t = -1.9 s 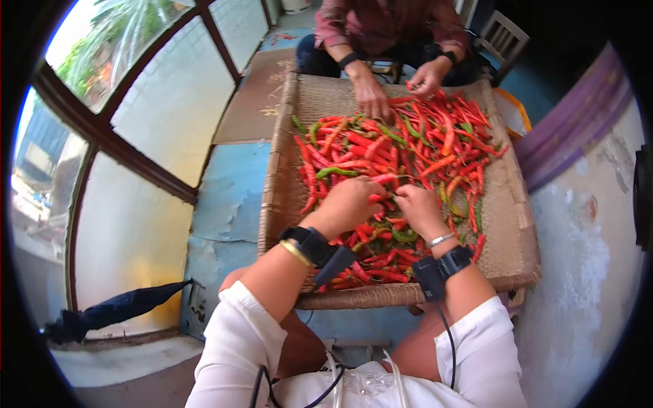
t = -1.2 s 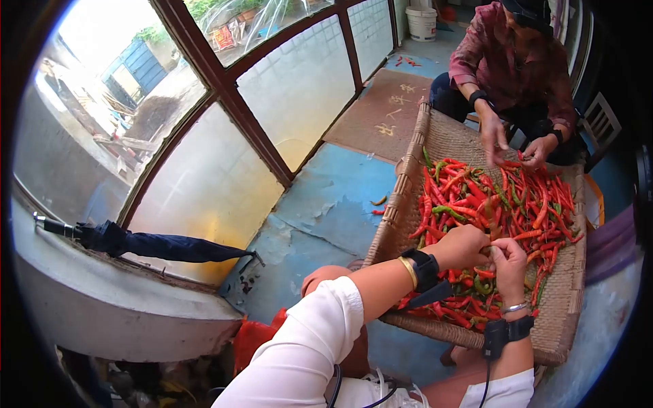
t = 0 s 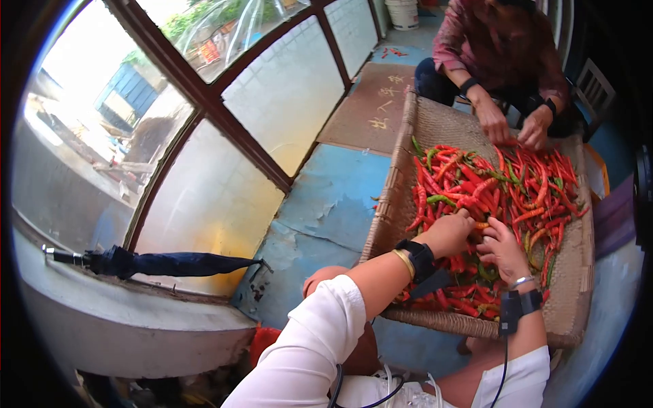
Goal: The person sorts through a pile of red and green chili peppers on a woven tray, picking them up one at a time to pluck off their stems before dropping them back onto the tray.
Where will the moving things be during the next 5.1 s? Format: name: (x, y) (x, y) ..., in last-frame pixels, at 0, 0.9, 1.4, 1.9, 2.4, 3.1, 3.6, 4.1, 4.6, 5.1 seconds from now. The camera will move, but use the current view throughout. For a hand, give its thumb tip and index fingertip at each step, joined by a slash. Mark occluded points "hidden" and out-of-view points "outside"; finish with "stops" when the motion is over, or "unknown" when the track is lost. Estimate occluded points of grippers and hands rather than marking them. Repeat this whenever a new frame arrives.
curved orange-red chili pepper: hidden hidden hidden hidden hidden (486, 245) (499, 228) hidden hidden hidden
left hand: (462, 246)/(470, 226) (480, 252)/(481, 241) (495, 245)/(489, 248) (471, 254)/(471, 247) (490, 246)/(488, 238) (475, 250)/(472, 245) (481, 243)/(481, 235) (456, 248)/(462, 241) (481, 233)/(478, 228) (458, 246)/(460, 239)
right hand: (487, 237)/(491, 220) (493, 229)/(489, 225) (496, 228)/(495, 232) (484, 249)/(481, 238) (500, 226)/(498, 226) (493, 248)/(495, 236) (508, 235)/(510, 230) (485, 253)/(486, 240) (497, 239)/(494, 238) (501, 230)/(501, 222)

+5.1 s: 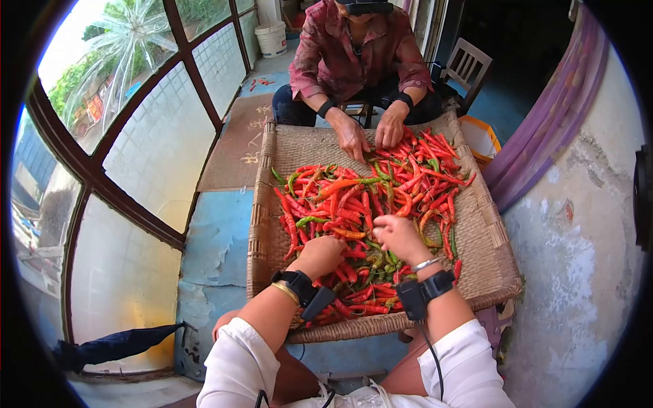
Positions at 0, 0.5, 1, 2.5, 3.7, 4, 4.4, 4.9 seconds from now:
thick red chili pepper: hidden hidden hidden hidden (357, 256) (354, 241) (412, 188) hidden
left hand: (340, 257)/(341, 249) (353, 245)/(353, 241) (335, 271)/(343, 264) (338, 279)/(340, 272) (343, 261)/(341, 252) (346, 250)/(344, 239) (332, 253)/(335, 242) (346, 246)/(346, 238)
right hand: (375, 229)/(375, 221) (376, 231)/(373, 229) (380, 224)/(378, 216) (378, 226)/(375, 218) (366, 239)/(364, 235) (364, 247)/(363, 246) (415, 201)/(412, 198) (360, 243)/(358, 234)

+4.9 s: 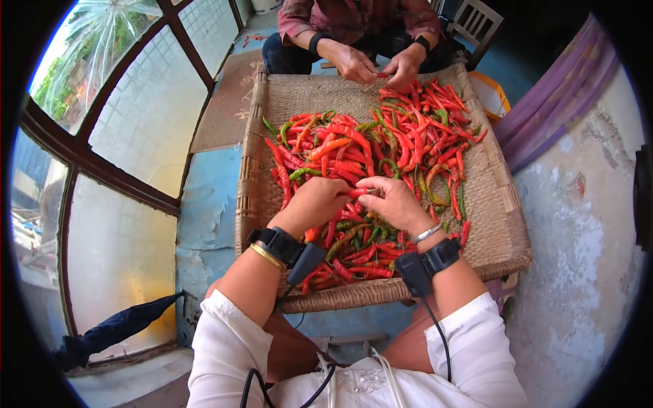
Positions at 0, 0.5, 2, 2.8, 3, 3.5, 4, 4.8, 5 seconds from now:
long red chili pepper: hidden hidden hidden hidden hidden hidden hidden (368, 197) (403, 154)
left hand: (346, 201)/(345, 193) (332, 216)/(335, 205) (346, 189)/(344, 181) (318, 214)/(307, 211) (331, 209)/(321, 204) (338, 203)/(336, 197) (308, 210)/(311, 210) (363, 211)/(359, 194) (332, 214)/(339, 210)
right hand: (361, 198)/(359, 187) (425, 151)/(418, 153) (369, 190)/(366, 175) (389, 168)/(384, 162) (365, 193)/(364, 193) (402, 159)/(397, 165) (401, 161)/(391, 160) (369, 190)/(370, 195) (434, 146)/(426, 148)

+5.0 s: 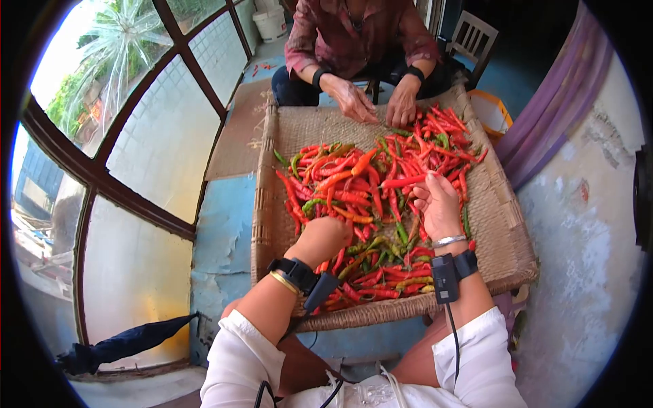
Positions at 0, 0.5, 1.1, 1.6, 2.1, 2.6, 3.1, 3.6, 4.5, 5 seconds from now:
red chili pepper: hidden hidden hidden (368, 232) (389, 189) hidden hidden hidden hidden hidden
small red chili pepper: hidden hidden hidden hidden hidden (359, 229) (374, 216) hidden hidden hidden
left hand: (341, 241)/(348, 236) (335, 247)/(349, 245) (340, 245)/(343, 241) (371, 241)/(370, 227) (347, 205)/(349, 199) (359, 216)/(358, 225) (365, 228)/(365, 223) (322, 187)/(320, 179) (355, 230)/(347, 223) (367, 243)/(360, 233)
right hand: (432, 173)/(426, 174) (385, 202)/(378, 201) (369, 220)/(365, 220) (372, 211)/(365, 220) (398, 193)/(395, 199) (357, 233)/(351, 218) (386, 204)/(382, 204) (408, 185)/(400, 186) (365, 223)/(362, 217) (364, 225)/(365, 218)

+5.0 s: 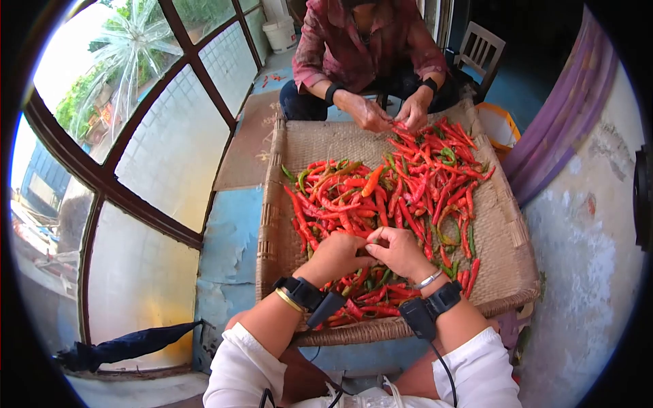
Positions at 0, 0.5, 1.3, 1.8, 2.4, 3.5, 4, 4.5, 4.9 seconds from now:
green chili pepper: (359, 237) (363, 236) (359, 259) (359, 259) (359, 259) hidden hidden hidden hidden
curved red chili pepper: hidden hidden hidden hidden hidden (370, 245) (383, 234) (383, 226) (416, 185)
left hand: (371, 262)/(364, 252) (348, 210)/(356, 214) (347, 234)/(349, 224) (363, 250)/(363, 242) (323, 211)/(314, 194) (369, 261)/(364, 253) (373, 241)/(370, 239) (373, 239)/(371, 225) (374, 243)/(371, 244)
right hand: (368, 245)/(370, 237) (397, 209)/(388, 206) (436, 193)/(422, 197) (382, 226)/(377, 227) (438, 193)/(429, 195) (373, 245)/(372, 242) (376, 238)/(374, 235) (377, 236)/(380, 238) (425, 191)/(418, 187)

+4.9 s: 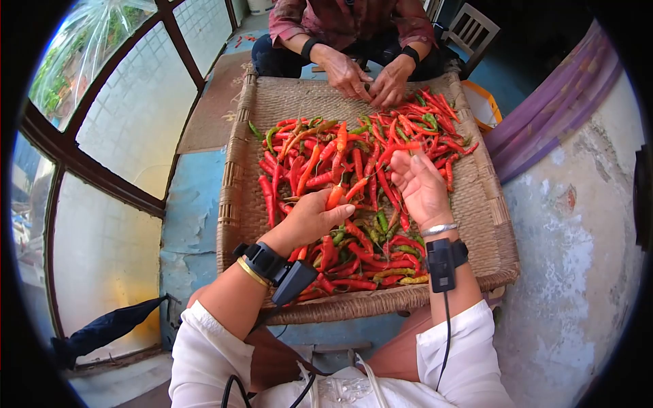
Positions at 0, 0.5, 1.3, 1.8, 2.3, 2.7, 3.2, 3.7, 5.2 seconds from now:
thick orange-red chili pepper: (335, 198) (356, 207) hidden hidden hidden hidden hidden hidden hidden
left hand: (350, 208)/(346, 209) (348, 220)/(340, 221) (318, 219)/(317, 210) (353, 229)/(360, 224) (352, 230)/(348, 226) (334, 258)/(309, 249) (346, 222)/(340, 217) (333, 218)/(337, 203) (342, 235)/(340, 227)
right hand: (410, 155)/(401, 150) (366, 189)/(365, 196) (352, 204)/(351, 198) (363, 186)/(355, 204) (432, 152)/(418, 154) (359, 194)/(352, 194) (344, 209)/(343, 214) (395, 169)/(386, 175) (353, 220)/(350, 214)

